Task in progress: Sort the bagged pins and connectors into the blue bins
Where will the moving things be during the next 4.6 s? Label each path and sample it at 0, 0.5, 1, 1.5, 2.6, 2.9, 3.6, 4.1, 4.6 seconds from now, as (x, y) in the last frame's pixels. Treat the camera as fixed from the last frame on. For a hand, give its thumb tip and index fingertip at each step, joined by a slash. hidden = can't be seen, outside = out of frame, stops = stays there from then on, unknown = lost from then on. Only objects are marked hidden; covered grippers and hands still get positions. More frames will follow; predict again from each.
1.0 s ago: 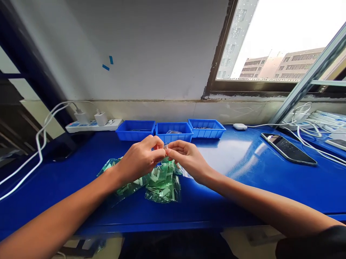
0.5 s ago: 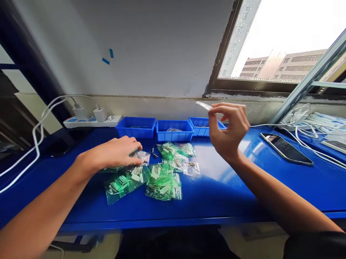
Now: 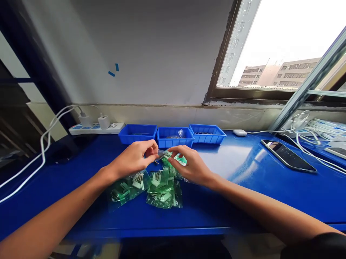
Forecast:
small clear bag of pins: (164, 153) (189, 122) (185, 133) stops
small clear bag of pins: hidden (136, 165) (140, 163) (169, 153) (169, 154) (169, 154) (169, 155) (170, 152) (210, 116)
left hand: (158, 155)/(153, 158) (148, 151)/(144, 146) (146, 156)/(141, 155) (170, 157)/(165, 155) (171, 161)/(167, 163) (170, 160)/(168, 163) (170, 166)/(167, 167) (168, 158)/(165, 157) (149, 164)/(148, 156)
right hand: (170, 158)/(168, 152) (194, 131)/(192, 133) (168, 159)/(165, 155) (170, 154)/(171, 158) (170, 156)/(172, 154) (171, 157)/(172, 156) (172, 156)/(173, 159) (175, 155)/(174, 158) (214, 121)/(212, 120)

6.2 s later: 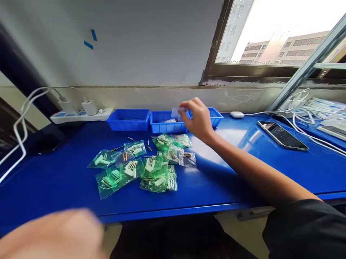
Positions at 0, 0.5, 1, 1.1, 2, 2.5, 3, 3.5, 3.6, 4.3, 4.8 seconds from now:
thin metal pin: (131, 139) (131, 139) (132, 138) (132, 138) (173, 129) hidden hidden hidden hidden hidden hidden
thin metal pin: (148, 143) (148, 143) (148, 143) (148, 143) (149, 142) (150, 142) (161, 138) hidden hidden hidden hidden
thin metal pin: hidden hidden hidden hidden hidden hidden hidden hidden hidden (146, 135) (160, 140)
right hand: (181, 112)/(179, 111) (164, 142)/(162, 140) (161, 148)/(159, 148) (161, 149)/(159, 148) (175, 127)/(179, 133) (178, 130)/(177, 120) (168, 135)/(169, 141) (191, 119)/(190, 110) (182, 126)/(180, 117) (167, 144)/(166, 143) (164, 143)/(164, 144)

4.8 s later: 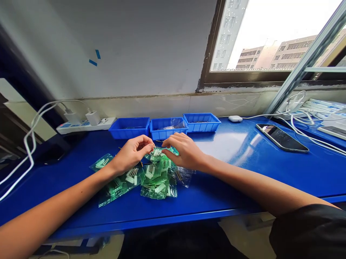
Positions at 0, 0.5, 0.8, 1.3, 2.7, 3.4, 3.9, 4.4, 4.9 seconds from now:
thin metal pin: (159, 147) (201, 110) (204, 115) hidden hidden hidden hidden hidden hidden
thin metal pin: (161, 142) (161, 142) (161, 142) (161, 142) (202, 115) hidden hidden hidden hidden
left hand: (156, 146)/(153, 149) (145, 146)/(146, 144) (152, 145)/(155, 141) (153, 145)/(158, 139) (134, 137)/(133, 141) (147, 148)/(145, 152) (160, 150)/(159, 159) (162, 152)/(157, 151) (163, 153)/(159, 139)
right hand: (163, 150)/(163, 151) (206, 112)/(205, 115) (207, 117)/(205, 117) (171, 141)/(169, 139) (205, 116)/(205, 121) (178, 143)/(176, 147) (172, 149)/(167, 156) (167, 153)/(165, 154) (161, 154)/(158, 144)

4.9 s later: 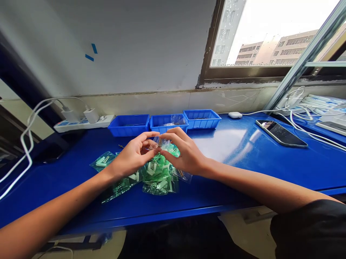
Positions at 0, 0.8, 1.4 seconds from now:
small clear bag with brass pins: (158, 142) (172, 122) (171, 125)
left hand: (164, 150)/(160, 135) (154, 143)/(155, 131) (117, 116)/(106, 117)
right hand: (162, 150)/(159, 141) (182, 126)/(173, 121) (181, 129)/(175, 124)

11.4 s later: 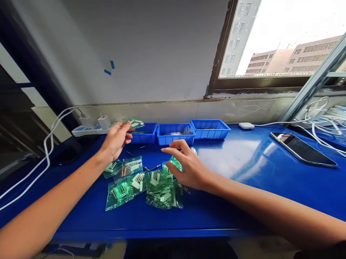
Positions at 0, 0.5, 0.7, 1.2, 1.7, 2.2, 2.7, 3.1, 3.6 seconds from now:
green bag of white connectors: (134, 124) (138, 131) stops
thin metal pin: (144, 147) (144, 147) (146, 147) (165, 159) (215, 121) hidden hidden hidden hidden
pin with blue sleeve: (156, 168) (156, 168) (156, 168) (157, 166) (158, 165) (163, 158) (167, 156) (199, 124) hidden
black and gold pin: (146, 168) (146, 168) (146, 168) (146, 168) (146, 168) (146, 168) (146, 168) (146, 168) (162, 156)
left hand: (133, 123)/(131, 125) (146, 149)/(144, 146) (142, 148)/(140, 148) (162, 160)/(160, 164) (156, 166)/(153, 166) (162, 160)/(159, 163) (163, 158)/(161, 161) (158, 158)/(162, 158) (157, 156)/(157, 160)
right hand: (168, 163)/(161, 152) (166, 168)/(165, 167) (166, 169)/(165, 167) (168, 159)/(167, 161) (214, 120)/(214, 121) (167, 163)/(167, 160) (170, 155)/(171, 158) (201, 127)/(200, 134) (183, 143)/(184, 140)

